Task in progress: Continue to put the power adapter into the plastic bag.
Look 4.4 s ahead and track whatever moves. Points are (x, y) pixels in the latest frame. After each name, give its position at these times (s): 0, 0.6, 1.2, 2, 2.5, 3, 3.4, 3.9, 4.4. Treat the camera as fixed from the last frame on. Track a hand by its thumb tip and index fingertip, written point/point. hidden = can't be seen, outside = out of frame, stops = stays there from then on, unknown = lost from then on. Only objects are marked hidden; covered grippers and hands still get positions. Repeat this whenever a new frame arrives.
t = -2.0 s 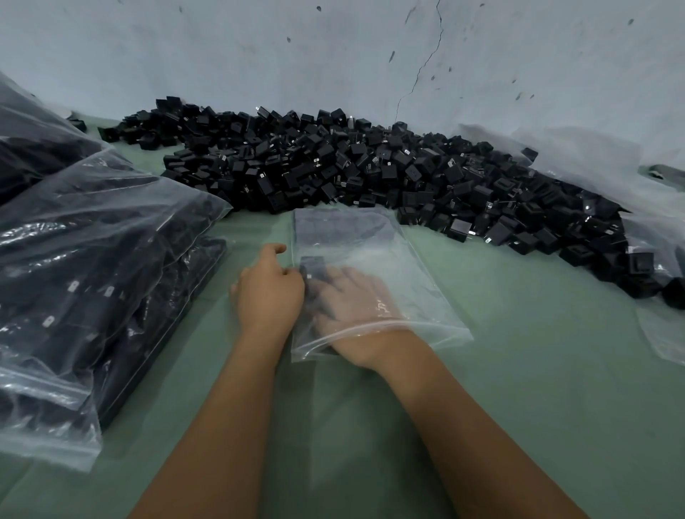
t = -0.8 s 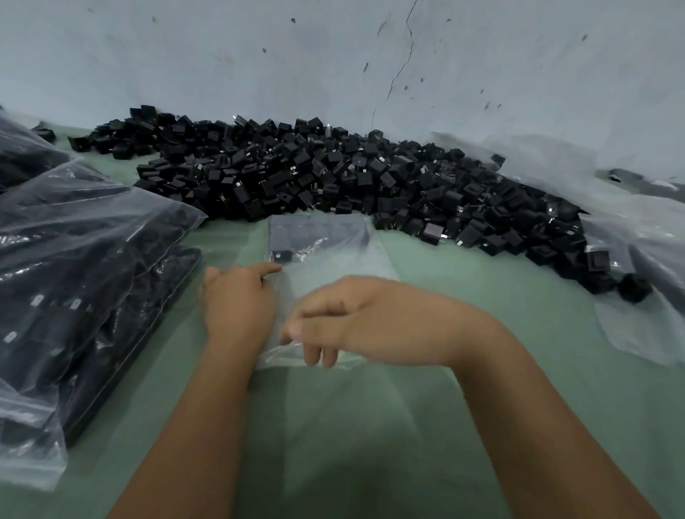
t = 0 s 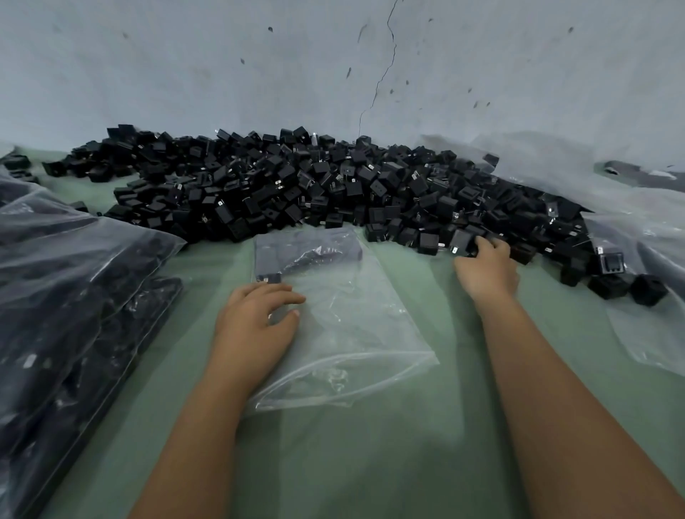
clear zip plastic bag: (330, 319) (329, 318) (321, 306) (320, 306) (322, 308) stops
black power adapter: (469, 244) (461, 259) (316, 335) (305, 349) (311, 343) (306, 332) (308, 347) (302, 309) (297, 285)
left hand: (292, 310)/(305, 296) (294, 307)/(306, 297) (328, 369)/(336, 357) (315, 319)/(316, 311) (251, 287)/(262, 282) (265, 288)/(278, 286) (251, 287)/(269, 283) (241, 288)/(257, 280) (241, 288)/(259, 279)
right hand: (464, 261)/(474, 238) (447, 264)/(456, 250) (307, 346)/(315, 308) (308, 361)/(308, 342) (324, 352)/(316, 334) (308, 349)/(307, 316) (295, 363)/(297, 354) (305, 348)/(296, 338) (285, 315)/(294, 302)

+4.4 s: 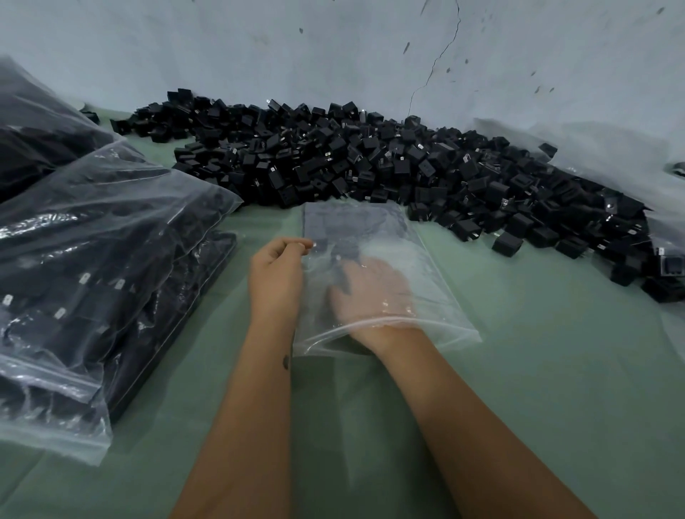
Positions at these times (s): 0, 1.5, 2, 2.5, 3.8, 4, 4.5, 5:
black power adapter: (664, 290) (652, 272) (601, 258) hidden (353, 305) (367, 318) (370, 311) (378, 289)
left hand: (294, 248)/(311, 240) (439, 295)/(441, 289) (461, 320)/(454, 321) (461, 321)/(454, 321) (364, 272)/(367, 271) (395, 288)/(393, 278) (399, 290)/(401, 279) (304, 234)/(321, 243)
right hand: (332, 278)/(339, 268) (633, 272)/(654, 243) (580, 267)/(604, 252) (509, 270)/(524, 236) (371, 306)/(376, 304) (383, 320)/(394, 331) (369, 324)/(369, 302) (370, 329)/(366, 301)

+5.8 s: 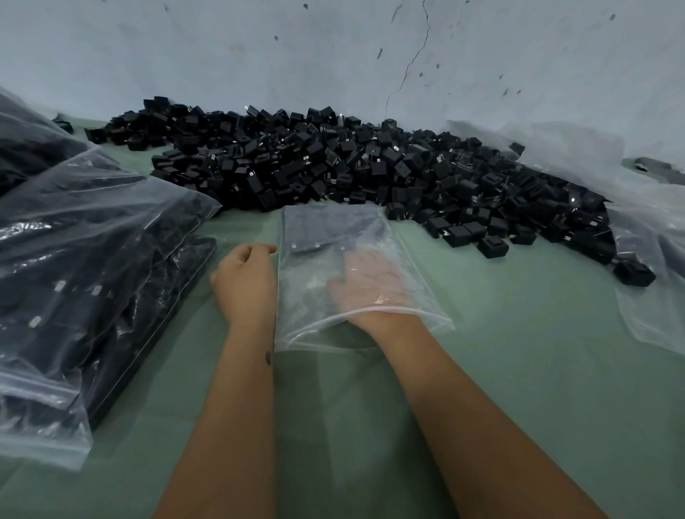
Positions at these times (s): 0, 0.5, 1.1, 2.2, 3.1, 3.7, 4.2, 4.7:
black power adapter: (492, 247) (492, 247) (493, 237) (503, 252) (341, 312) (354, 300) (361, 287) (368, 271)
left hand: (258, 252)/(277, 244) (319, 256)/(332, 242) (332, 294)/(343, 286) (339, 265)/(343, 247) (350, 279)/(345, 273) (360, 292)/(364, 281) (221, 225)/(270, 226) (246, 228)/(282, 228)
right hand: (332, 279)/(343, 253) (319, 288)/(325, 282) (479, 241)/(487, 217) (494, 252)/(516, 244) (344, 328)/(346, 306) (351, 310)/(348, 276) (338, 321)/(346, 330) (349, 306)/(355, 288)

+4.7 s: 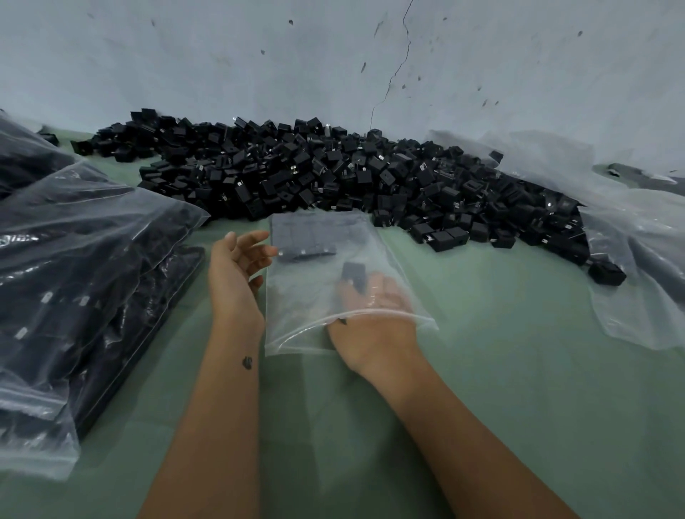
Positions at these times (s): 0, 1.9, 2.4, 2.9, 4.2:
black power adapter: (354, 276) (346, 256) stops
black power adapter: (441, 241) (441, 241) (441, 241) hidden (417, 275)
left hand: (234, 237)/(269, 236) (278, 250)/(300, 255) (301, 257)/(321, 258) (329, 302)/(337, 289) (370, 359)/(390, 293)
right hand: (337, 310)/(342, 293) (333, 288)/(338, 296) unknown

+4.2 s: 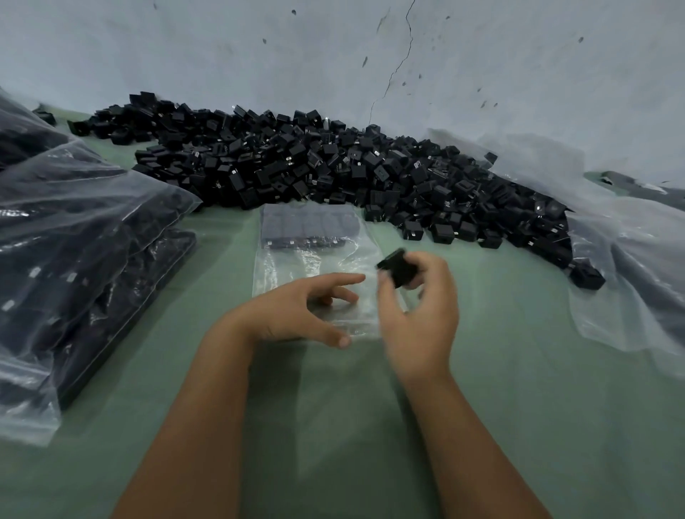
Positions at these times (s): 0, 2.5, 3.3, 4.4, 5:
clear zip plastic bag: (317, 272) (328, 274) (328, 272) (325, 271) (313, 252)
black power adapter: (397, 269) (345, 243) hidden hidden hidden
black power adapter: (586, 277) (586, 277) (586, 277) (422, 256) (316, 275)
left hand: (348, 347)/(372, 285) (231, 221)/(263, 217) (313, 287)/(327, 294) (339, 289)/(348, 287) (311, 276)/(321, 270)
right hand: (383, 272)/(398, 259) (328, 265)/(348, 251) (533, 242)/(534, 229) (409, 261)/(425, 238) (312, 287)/(326, 249)

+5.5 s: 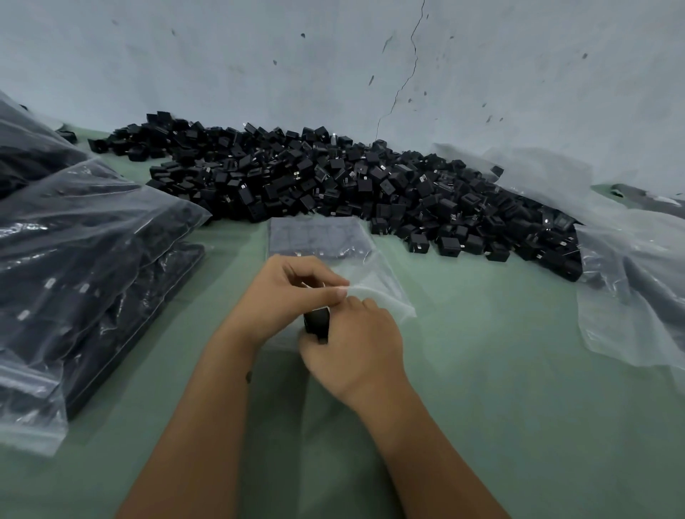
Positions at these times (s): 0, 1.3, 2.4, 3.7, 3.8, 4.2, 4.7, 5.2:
clear zip plastic bag: (330, 273) (330, 284) (329, 288) (323, 280) (321, 275) (317, 269) (327, 279) (328, 285)
black power adapter: (317, 321) (276, 288) (277, 272) stops
black power adapter: (418, 244) (418, 244) (418, 244) (437, 245) (376, 252) (323, 295) (316, 283) (310, 274)
left hand: (344, 293)/(345, 286) (253, 276)/(258, 264) (274, 280)/(287, 258) (356, 346)/(374, 294) (345, 329)/(362, 304) (310, 270)/(311, 267) (349, 303)/(349, 298) (249, 236)/(276, 236)
right hand: (306, 326)/(321, 319) (271, 302)/(270, 294) (405, 208)/(396, 222) (415, 274)/(429, 240) (361, 290)/(367, 251) (311, 319)/(310, 298) (300, 321)/(314, 319) (288, 297)/(294, 268)

